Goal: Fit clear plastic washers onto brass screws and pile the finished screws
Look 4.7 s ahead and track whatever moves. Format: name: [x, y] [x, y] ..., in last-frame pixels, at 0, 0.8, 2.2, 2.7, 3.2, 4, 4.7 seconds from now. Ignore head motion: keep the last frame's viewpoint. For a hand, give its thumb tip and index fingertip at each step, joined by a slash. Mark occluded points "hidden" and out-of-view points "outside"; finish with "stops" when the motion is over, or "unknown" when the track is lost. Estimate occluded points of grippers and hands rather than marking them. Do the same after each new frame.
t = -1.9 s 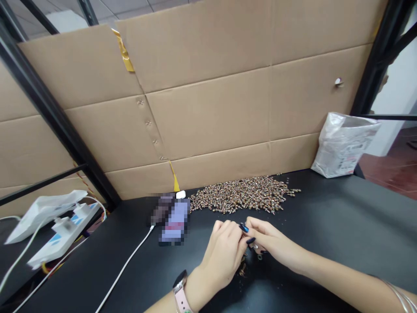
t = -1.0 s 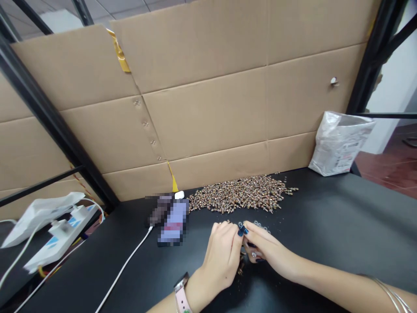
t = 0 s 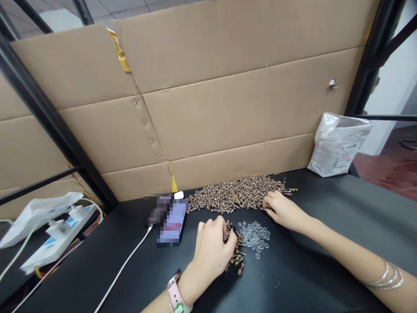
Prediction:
brass screw: hidden [239, 227] [240, 229] [238, 228] [256, 211] hidden hidden
left hand: [228, 232]/[225, 237] [233, 233]/[236, 243] [238, 233]/[242, 245] [231, 225]/[237, 240] [229, 232]/[224, 242] [235, 231]/[237, 244] [242, 239]/[243, 247]
right hand: [269, 207]/[267, 211] [242, 220]/[247, 244] [241, 228]/[246, 242] [243, 229]/[247, 240] [260, 213]/[257, 212] [246, 232]/[247, 234] [242, 229]/[247, 245]

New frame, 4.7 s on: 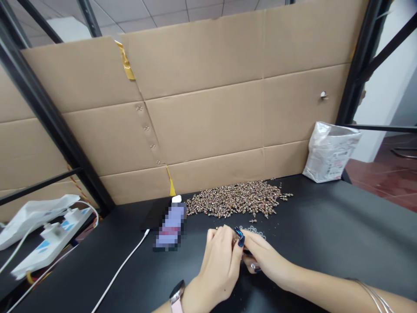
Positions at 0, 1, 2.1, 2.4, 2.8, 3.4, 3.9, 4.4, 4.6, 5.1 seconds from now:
brass screw: [237, 236] [235, 232] [249, 214] hidden hidden hidden hidden hidden hidden hidden
left hand: [237, 241]/[238, 250] [228, 231]/[231, 248] [227, 236]/[222, 247] [236, 241]/[230, 247] [236, 243]/[236, 257] [237, 244]/[238, 257] [237, 245]/[239, 254] [237, 243]/[239, 256] [239, 245]/[241, 254] [240, 243]/[240, 257]
right hand: [237, 231]/[241, 247] [240, 230]/[245, 239] [253, 218]/[249, 217] [243, 225]/[244, 228] [236, 235]/[245, 255] [236, 238]/[247, 256] [237, 237]/[245, 254] [238, 237]/[248, 254] [239, 234]/[249, 252] [237, 239]/[243, 250]

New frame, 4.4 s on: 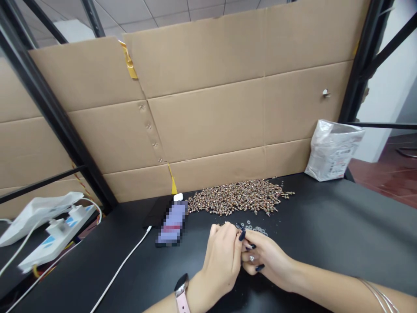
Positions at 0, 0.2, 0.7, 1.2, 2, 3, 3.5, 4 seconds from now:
brass screw: [240, 232] [241, 231] [241, 230] [239, 230] [266, 209] hidden hidden hidden
left hand: [238, 237]/[240, 250] [240, 239]/[243, 248] [242, 236]/[242, 251] [237, 239]/[240, 251] [226, 234]/[222, 244] unknown
right hand: [240, 231]/[249, 247] [240, 228]/[250, 245] [238, 232]/[245, 244] [239, 232]/[242, 247] [268, 212]/[267, 211] [267, 209]/[262, 212] [263, 213]/[259, 215] [256, 229]/[252, 229]

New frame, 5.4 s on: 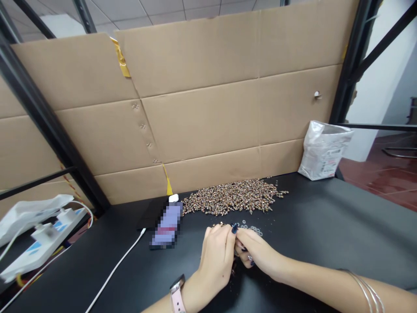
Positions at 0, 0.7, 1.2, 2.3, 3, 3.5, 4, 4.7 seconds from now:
brass screw: [235, 230] [234, 231] [240, 222] hidden hidden hidden hidden hidden
left hand: [230, 231]/[234, 246] [232, 236]/[233, 247] [221, 232]/[218, 244] [223, 230]/[227, 241] [230, 234]/[232, 243] [228, 234]/[231, 249] [230, 233]/[229, 242] [229, 234]/[230, 245]
right hand: [231, 227]/[241, 244] [232, 228]/[241, 246] [244, 224]/[243, 228] [232, 223]/[234, 236] [230, 229]/[239, 243] [231, 228]/[241, 245] [231, 230]/[238, 242] [231, 228]/[238, 241]

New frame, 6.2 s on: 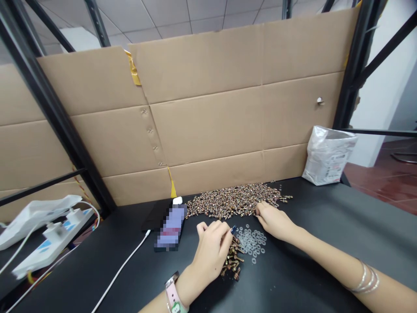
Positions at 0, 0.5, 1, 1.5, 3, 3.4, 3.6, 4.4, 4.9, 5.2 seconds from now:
left hand: [229, 230]/[228, 243] [242, 241]/[237, 242] [242, 241]/[235, 254] [236, 238]/[239, 252] [239, 243]/[233, 242] [238, 240]/[237, 246] [238, 239]/[237, 248] [240, 241]/[238, 250] [238, 241]/[241, 249] [237, 241]/[242, 246]
right hand: [260, 216]/[259, 217] [245, 236]/[245, 239] [236, 231]/[244, 252] [239, 231]/[246, 250] [250, 223]/[244, 220] [240, 235]/[237, 232] [241, 221]/[247, 236] [239, 232]/[245, 244] [239, 231]/[245, 246] [241, 232]/[248, 250]

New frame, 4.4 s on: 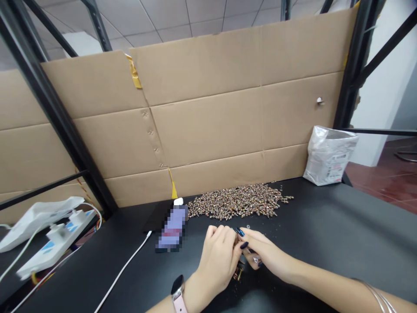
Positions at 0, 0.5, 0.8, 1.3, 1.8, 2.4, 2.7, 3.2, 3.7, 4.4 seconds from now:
brass screw: [239, 237] [239, 234] [240, 232] [237, 232] [243, 213] hidden hidden hidden hidden hidden
left hand: [239, 241]/[238, 251] [237, 241]/[240, 250] [236, 242]/[242, 247] [227, 229]/[226, 245] [222, 234]/[220, 240] [227, 233]/[230, 243] [226, 235]/[231, 244] [231, 241]/[236, 246] [232, 241]/[237, 245] [234, 237]/[237, 248]
right hand: [238, 233]/[244, 245] [238, 232]/[244, 246] [240, 233]/[248, 250] [243, 239]/[241, 241] [248, 216]/[244, 216] [238, 235]/[234, 237] [240, 224]/[239, 238] [235, 231]/[242, 248] stops

